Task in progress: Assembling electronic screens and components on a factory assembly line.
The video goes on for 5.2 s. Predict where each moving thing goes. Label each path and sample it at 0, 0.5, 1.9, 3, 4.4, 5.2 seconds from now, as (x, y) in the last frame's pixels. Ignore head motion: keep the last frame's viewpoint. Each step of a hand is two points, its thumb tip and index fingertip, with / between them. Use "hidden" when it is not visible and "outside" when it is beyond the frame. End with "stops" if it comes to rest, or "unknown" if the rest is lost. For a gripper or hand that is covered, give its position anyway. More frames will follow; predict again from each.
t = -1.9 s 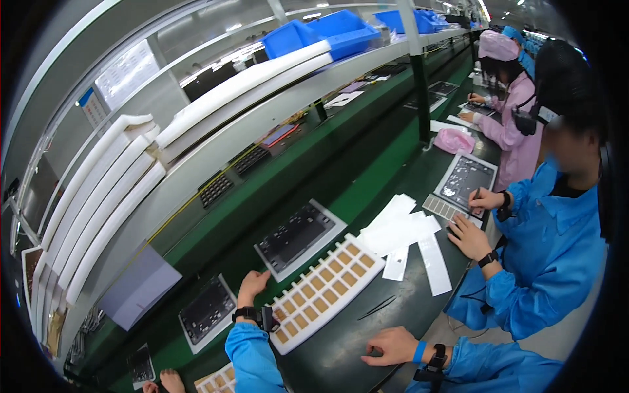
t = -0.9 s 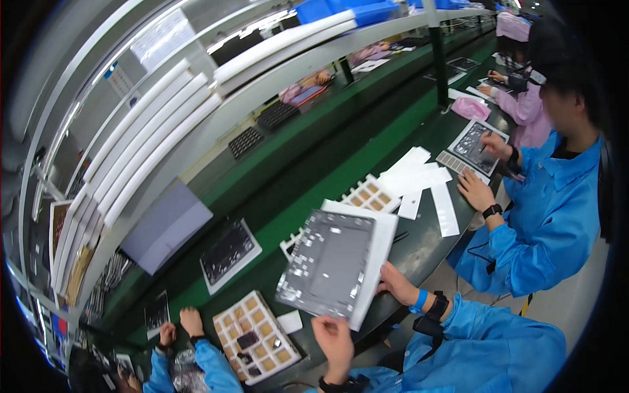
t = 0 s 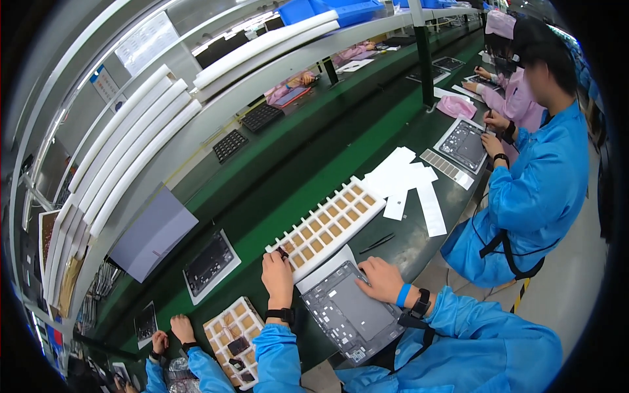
small black speaker module: (282, 253) hidden (320, 287) (326, 311) (337, 269) (337, 269)
left hand: (286, 261)/(280, 256) (311, 286)/(309, 283) (326, 308)/(319, 294) (323, 312)/(324, 309) (339, 293)/(332, 276) (341, 294)/(335, 277)
right hand: (359, 280)/(363, 269) (352, 284)/(350, 269) (336, 298)/(323, 284) (345, 316)/(337, 313) (348, 281)/(342, 268) (351, 270)/(345, 267)

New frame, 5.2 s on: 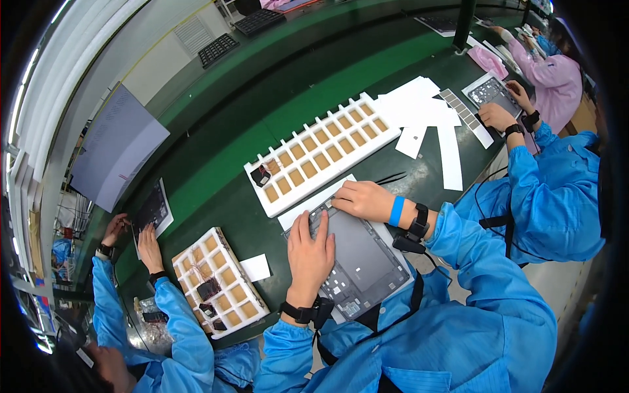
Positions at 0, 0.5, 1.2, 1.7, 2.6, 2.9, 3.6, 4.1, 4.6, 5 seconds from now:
grey tablet housing on foam sheet: (354, 255) (354, 255) (354, 264) (250, 179) (211, 156) (189, 173) stops
grey tablet housing on foam sheet: (493, 98) (493, 98) (493, 98) (493, 98) (493, 98) (362, 43) (371, 37) (337, 231) (339, 256) (337, 257)
left hand: (330, 236)/(325, 214) (310, 221)/(300, 209) (300, 226)/(291, 233) (188, 197)/(195, 202) (216, 149)/(206, 151) (330, 92)/(322, 101) (312, 72)/(311, 77) (320, 291)/(315, 297) (281, 249)/(275, 245) (269, 176)/(260, 173)
right hand: (345, 208)/(338, 203) (351, 215)/(344, 199) (405, 254)/(400, 261) (389, 206)/(383, 213) (375, 225)/(395, 226) (375, 226)/(394, 227) (374, 227)/(390, 227) (373, 183)/(362, 175) (343, 197)/(348, 190) (371, 219)/(373, 205)

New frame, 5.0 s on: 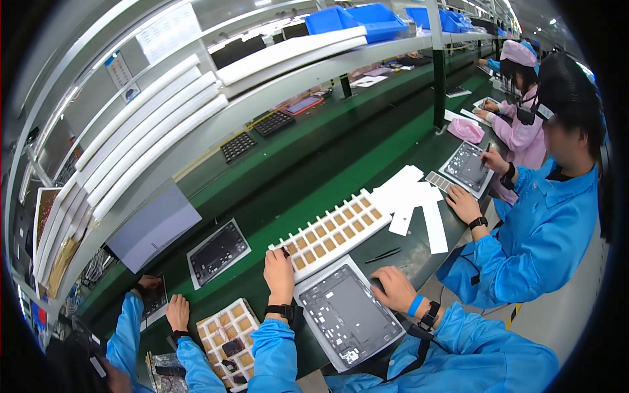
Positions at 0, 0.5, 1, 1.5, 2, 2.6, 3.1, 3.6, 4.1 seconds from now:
small black speaker module: hidden hidden (291, 270) (291, 272) (292, 278) (305, 269) (325, 265) (315, 287) hidden
left hand: (289, 259)/(282, 255) (287, 262)/(283, 261) (292, 272)/(286, 269) (293, 277)/(287, 275) (285, 277)/(282, 274) (299, 276)/(295, 276) (287, 283)/(284, 279) (341, 329)/(330, 314) (339, 329)/(331, 316)
right hand: (373, 286)/(375, 275) (373, 286)/(376, 279) (359, 282)/(360, 278) (337, 284)/(338, 281) (334, 288)/(335, 284) (305, 271)/(307, 262) (328, 262)/(322, 264) (328, 287)/(325, 285) (326, 298)/(323, 288)

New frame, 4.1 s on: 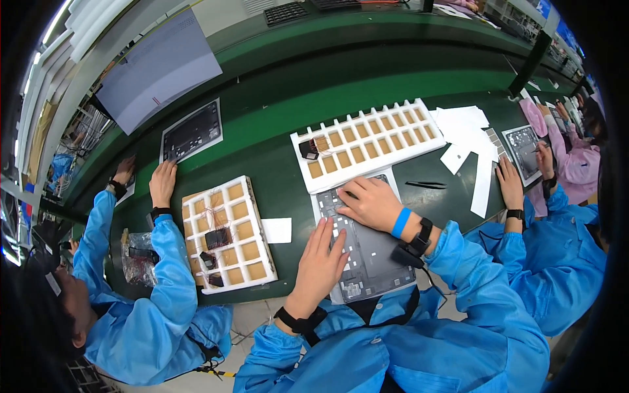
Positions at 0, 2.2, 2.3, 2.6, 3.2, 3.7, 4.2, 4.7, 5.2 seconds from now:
grey tablet housing on foam sheet: (365, 241) (365, 241) (365, 241) (365, 241) (365, 241) (364, 240) (364, 255) (360, 277) (359, 270)
left hand: (344, 253)/(342, 234) (354, 225)/(340, 195) (354, 226)/(340, 196) (355, 228)/(342, 199) (328, 258)/(318, 247) (333, 298)/(332, 308) (342, 299)/(346, 292) (333, 295)/(339, 290) (338, 299)/(345, 295)
right hand: (343, 210)/(343, 195) (377, 189)/(377, 187) (377, 190)/(377, 187) (370, 196)/(374, 189) (367, 197)/(373, 183) (365, 185)/(375, 177) (364, 206)/(367, 198) (364, 233)/(369, 224) (365, 221)/(371, 210)

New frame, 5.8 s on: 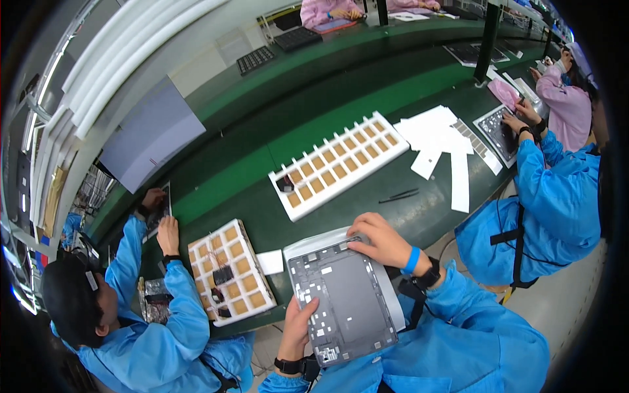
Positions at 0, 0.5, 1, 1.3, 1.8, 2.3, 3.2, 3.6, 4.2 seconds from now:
grey tablet housing on foam sheet: (343, 299) (232, 185) (235, 156) (250, 159) (218, 171) stops
left hand: (315, 299)/(312, 285) (199, 192)/(197, 181) (224, 165)/(222, 166) (244, 161)/(251, 158) (109, 103)/(115, 101) (105, 22)/(103, 23) (141, 52)/(124, 42) (128, 28)/(129, 25) (118, 36)/(117, 40)
right hand: (350, 248)/(352, 237) (410, 247)/(412, 240) (403, 246)/(405, 245) (405, 248)/(407, 246) (384, 235)/(385, 234) (370, 250)/(376, 246) (379, 248)/(385, 248) (383, 251)/(390, 248) (373, 250)/(379, 248)

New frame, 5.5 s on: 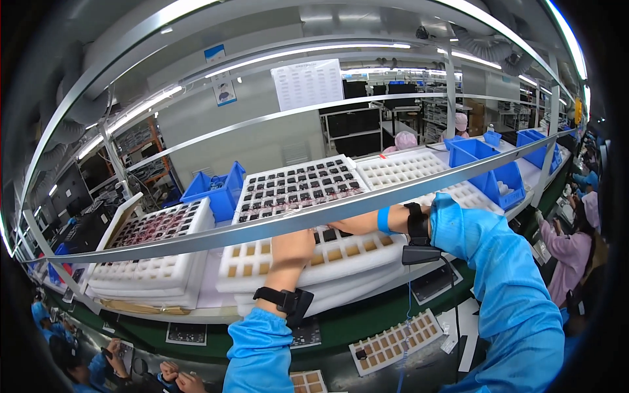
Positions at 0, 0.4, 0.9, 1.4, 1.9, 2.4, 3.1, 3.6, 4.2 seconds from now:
bunch of black speaker modules: (324, 235) (321, 232) (317, 234) (333, 232) (321, 231) (330, 226) (339, 222) (345, 223) (354, 245)
left hand: (310, 222)/(305, 219) (298, 214)/(294, 207) (303, 210)/(302, 213) (320, 228)/(325, 217) (324, 238)/(321, 224) (331, 235)/(327, 222) (338, 229)/(330, 220) (340, 231)/(329, 222) (317, 229)/(311, 223)
right hand: (323, 220)/(317, 212) (318, 206)/(324, 208) (305, 203)/(311, 205) (355, 227)/(347, 211) (336, 218)/(331, 212) (354, 193)/(356, 192) (347, 200)/(347, 197) (365, 222)/(353, 210) (380, 254)/(357, 230)

